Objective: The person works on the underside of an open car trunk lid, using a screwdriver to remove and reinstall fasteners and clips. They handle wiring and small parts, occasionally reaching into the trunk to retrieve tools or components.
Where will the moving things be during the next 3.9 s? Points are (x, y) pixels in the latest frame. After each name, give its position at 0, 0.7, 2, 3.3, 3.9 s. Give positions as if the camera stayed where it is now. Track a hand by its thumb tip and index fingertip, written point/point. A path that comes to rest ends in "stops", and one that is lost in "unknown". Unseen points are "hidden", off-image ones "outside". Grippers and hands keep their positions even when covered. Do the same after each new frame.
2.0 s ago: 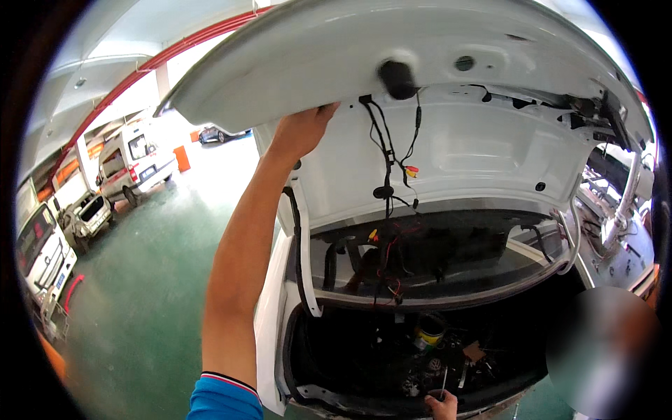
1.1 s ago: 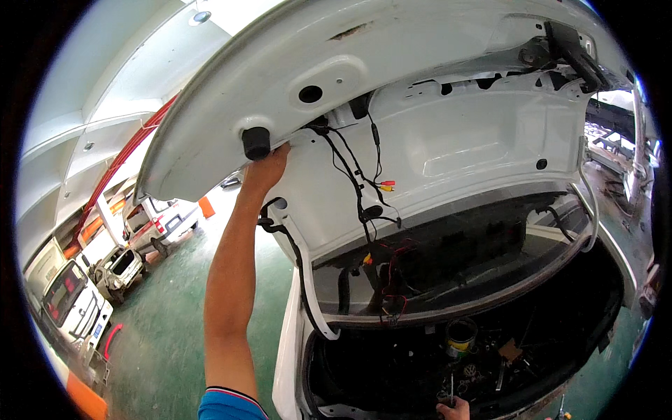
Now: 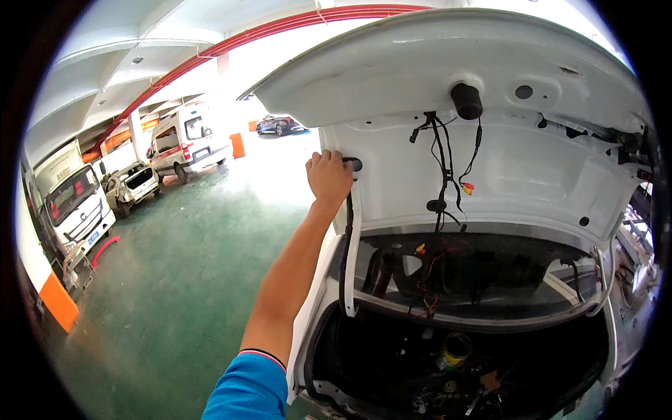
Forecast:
black wiring harness with red and yellow plugs: (445, 171) (466, 169) (451, 169) (466, 184) (460, 176)
left hand: (347, 163)/(339, 158) (334, 180)/(334, 178) (356, 167)/(353, 166) (341, 179)/(340, 181) (348, 208)/(345, 205)
right hand: outside/(427, 419) outside (453, 272)/(458, 257) (449, 121)/(455, 117) (444, 118)/(454, 113)

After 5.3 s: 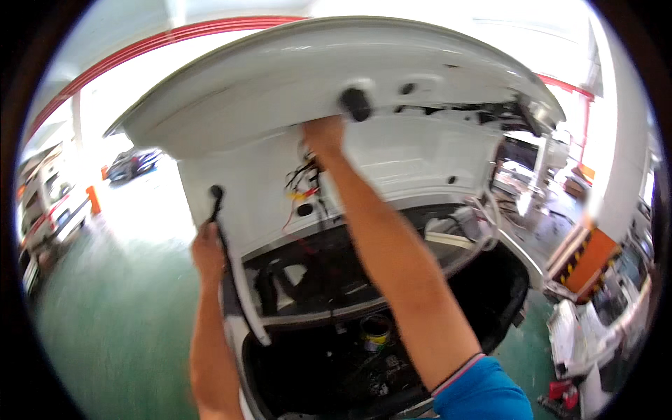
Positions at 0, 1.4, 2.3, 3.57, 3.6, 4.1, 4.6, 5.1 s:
black wiring harness with red and yellow plugs: (312, 176) (303, 165) (311, 170) (305, 172) (307, 173) (298, 168) (310, 153) (317, 153)
left hand: (208, 226)/(211, 230) (201, 241)/(195, 225) (206, 225)/(204, 226) (208, 212)/(199, 205) (205, 216)/(197, 209) (210, 231)/(205, 225) (200, 244)/(198, 238) (200, 252)/(196, 229)
right hand: (300, 123)/(306, 121) (305, 192)/(325, 171) (380, 143)/(378, 131) (295, 124)/(300, 124) (295, 124)/(301, 123) (286, 143)/(289, 142) (284, 119)/(295, 114) (271, 121)/(281, 115)

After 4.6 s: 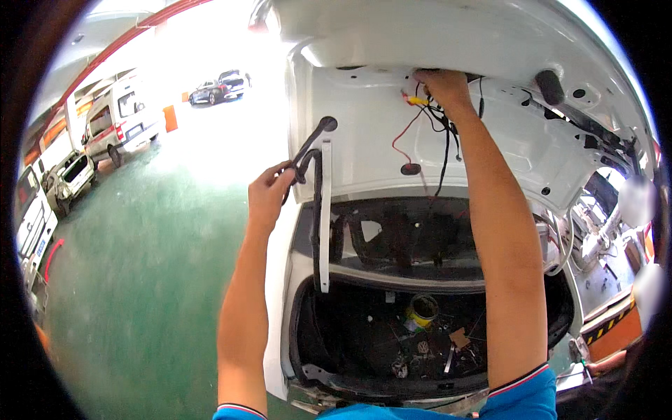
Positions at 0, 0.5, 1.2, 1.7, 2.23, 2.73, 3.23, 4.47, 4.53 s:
black wiring harness with red and yellow plugs: (438, 113) (441, 116) (430, 104) (411, 82) (436, 93) (422, 84) (424, 102) (427, 95) (429, 91)
left hand: (293, 170)/(290, 164) (288, 180)/(291, 154) (311, 153)/(301, 145) (313, 146)/(305, 143) (328, 146)/(316, 136) (304, 150)/(306, 157) (314, 155)/(314, 162) (300, 180)/(302, 173) (300, 181)/(300, 170)
right hand: (415, 71)/(426, 70) (402, 68)/(411, 66) (574, 152)/(574, 149) (402, 81)/(427, 76) (450, 77)/(457, 71) (416, 86)/(435, 74) (429, 80)/(431, 77) (431, 71)/(439, 67) (436, 66)/(442, 62)

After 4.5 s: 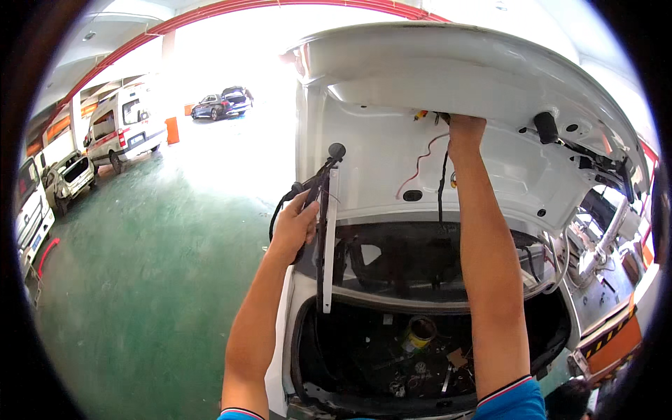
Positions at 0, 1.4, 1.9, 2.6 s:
black wiring harness with red and yellow plugs: (443, 124) (291, 208) (297, 221) (272, 209)
left hand: (317, 204)/(317, 194) (267, 253)/(275, 239) (272, 274)/(270, 253) (331, 163)/(318, 159)
right hand: (449, 100)/(455, 96) (439, 106)/(447, 102) (433, 129)/(450, 110) (431, 109)/(436, 104)

